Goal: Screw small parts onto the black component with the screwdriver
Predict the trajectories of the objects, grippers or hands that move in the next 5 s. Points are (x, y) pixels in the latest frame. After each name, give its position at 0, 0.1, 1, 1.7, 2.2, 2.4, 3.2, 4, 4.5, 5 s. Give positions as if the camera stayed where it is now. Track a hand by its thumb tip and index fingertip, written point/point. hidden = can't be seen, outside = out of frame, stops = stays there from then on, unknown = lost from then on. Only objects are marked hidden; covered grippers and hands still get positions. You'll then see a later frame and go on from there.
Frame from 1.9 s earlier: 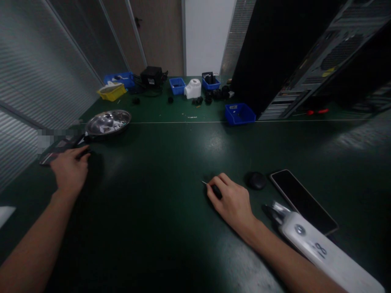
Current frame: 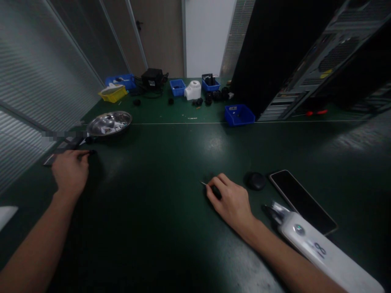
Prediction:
slim black component: (87, 154) (87, 154) (84, 155) (187, 195) (184, 193) (185, 193) (190, 194) (198, 189) (132, 167) (84, 160)
left hand: (89, 154)/(87, 151) (88, 155)/(86, 152) (91, 155)/(87, 154) (192, 197)/(194, 198) (188, 194)/(194, 188) (188, 195)/(195, 191) (190, 199)/(201, 187) (196, 193)/(205, 189) (132, 169)/(136, 160) (86, 159)/(85, 156)
right hand: (210, 187)/(210, 189) (210, 186)/(210, 189) (209, 187)/(210, 189) (208, 185)/(209, 189) (205, 193)/(206, 195) (205, 194)/(204, 196) (204, 192)/(204, 194) (209, 187)/(210, 190) stops

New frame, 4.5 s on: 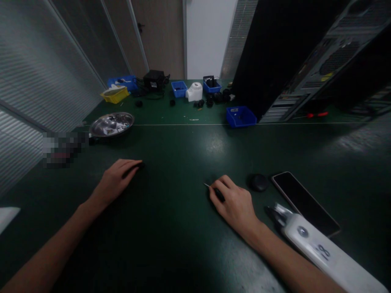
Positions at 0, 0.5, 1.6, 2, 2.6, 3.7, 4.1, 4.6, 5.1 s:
small black-handled screwdriver: (217, 192) (218, 192) (217, 193) (217, 193) (213, 197) (210, 202) (211, 202) (213, 195) (215, 193)
slim black component: (135, 168) (87, 160) (74, 158) (107, 157) (184, 192) (187, 197) (190, 199) (188, 200) (176, 190)
left hand: (135, 170)/(139, 161) (89, 160)/(88, 157) (77, 159)/(75, 157) (105, 159)/(108, 156) (185, 193)/(192, 190) (190, 201)/(200, 197) (193, 202)/(202, 197) (192, 202)/(203, 193) (176, 191)/(185, 180)
right hand: (212, 189)/(213, 191) (213, 189)/(213, 191) (212, 189)/(213, 192) (212, 190)/(213, 192) (207, 193)/(207, 195) (204, 200)/(203, 202) (203, 199)/(202, 201) (208, 192)/(209, 194) (210, 189)/(211, 192)

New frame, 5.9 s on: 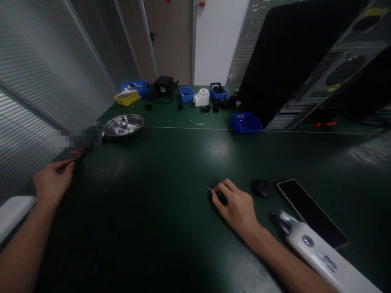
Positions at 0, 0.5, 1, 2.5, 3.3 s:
slim black component: (65, 167) (66, 169) (60, 169) (195, 197) (196, 196)
left hand: (76, 166)/(72, 162) (76, 167)/(73, 162) (72, 166)/(70, 166) (197, 200)/(205, 196) (197, 202)/(210, 191)
right hand: (214, 193)/(215, 195) (214, 192)/(215, 195) (214, 192)/(214, 195) (211, 199)/(210, 201) (212, 195)/(212, 197)

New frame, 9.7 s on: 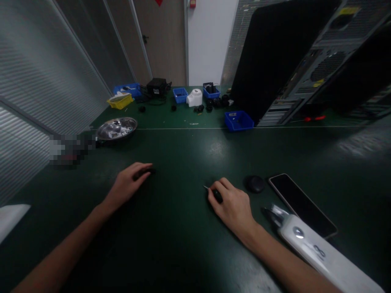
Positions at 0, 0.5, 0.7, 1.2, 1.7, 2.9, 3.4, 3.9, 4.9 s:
small black-handled screwdriver: (215, 194) (215, 194) (215, 193) (215, 193) (215, 194) (212, 199) (210, 202) (213, 196) (215, 196)
slim black component: (144, 172) (57, 181) (52, 180) (52, 181) (55, 180) (187, 194) (191, 197) (188, 195) (142, 172)
left hand: (147, 176)/(150, 167) (59, 178)/(56, 183) (57, 178)/(53, 181) (52, 181)/(53, 181) (57, 181)/(54, 179) (192, 196)/(199, 193) (194, 199)/(203, 195) (192, 197)/(204, 186) (144, 176)/(148, 167)
right hand: (211, 190)/(212, 192) (211, 189)/(211, 192) (211, 189)/(211, 193) (211, 190)/(212, 193) (211, 190)/(211, 193) (206, 196)/(207, 197) (204, 198)/(203, 199) (207, 192)/(207, 193) (212, 191)/(213, 194)

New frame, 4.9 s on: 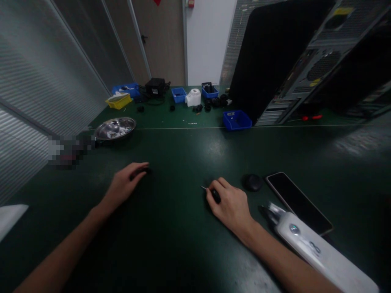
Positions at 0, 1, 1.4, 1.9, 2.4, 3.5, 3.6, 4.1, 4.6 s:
slim black component: (141, 171) (85, 175) (63, 176) (63, 178) (63, 177) (188, 191) (186, 190) (187, 190) (188, 192)

